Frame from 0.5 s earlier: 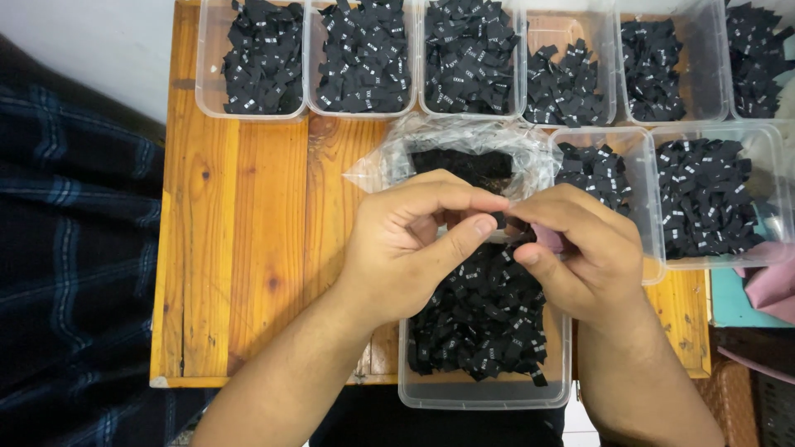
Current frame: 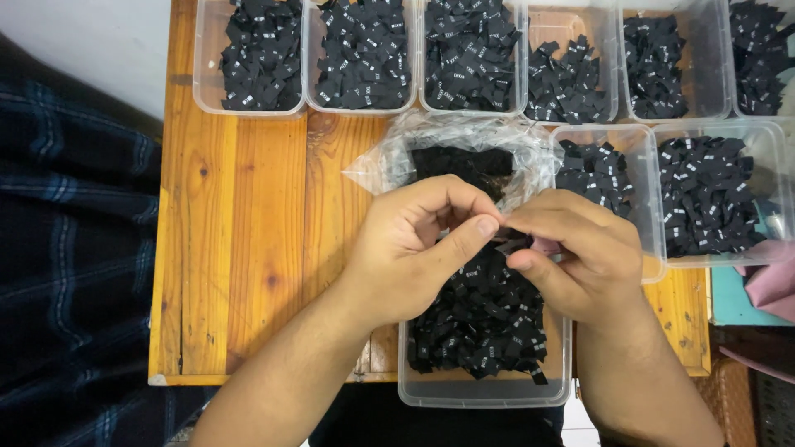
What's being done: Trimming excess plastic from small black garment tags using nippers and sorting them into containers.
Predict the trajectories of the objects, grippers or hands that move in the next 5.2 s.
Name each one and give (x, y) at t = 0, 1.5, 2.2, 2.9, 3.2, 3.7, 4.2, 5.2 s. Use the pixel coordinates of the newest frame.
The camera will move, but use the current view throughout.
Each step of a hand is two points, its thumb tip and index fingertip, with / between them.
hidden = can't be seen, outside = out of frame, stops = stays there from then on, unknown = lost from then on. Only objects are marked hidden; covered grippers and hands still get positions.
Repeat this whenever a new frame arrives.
pink-handled nippers: (542, 243) (553, 234) (552, 232) (550, 229) (550, 229) (554, 235) stops
left hand: (492, 219)/(495, 226) (499, 229)/(508, 209) (498, 230)/(502, 212) (494, 227)/(503, 205) (496, 230)/(503, 209) (500, 237)/(504, 222) stops
right hand: (510, 263)/(506, 217) (522, 240)/(521, 208) (524, 240)/(522, 205) (522, 237)/(519, 205) (526, 241)/(521, 207) stops

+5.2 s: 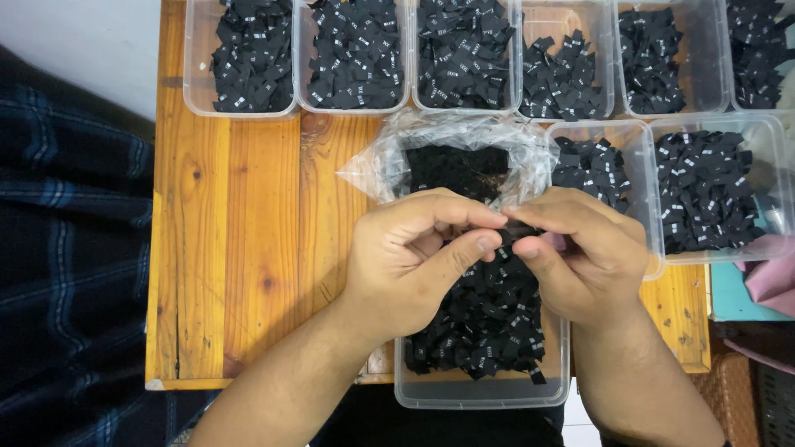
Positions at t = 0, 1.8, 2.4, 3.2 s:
pink-handled nippers: (549, 236) hidden (662, 170) (582, 221)
left hand: (494, 239)/(498, 224) (343, 124)/(346, 55) (442, 268)/(426, 256) (470, 235)/(459, 237)
right hand: (518, 245)/(515, 209) outside (621, 186)/(605, 149) (528, 221)/(528, 204)

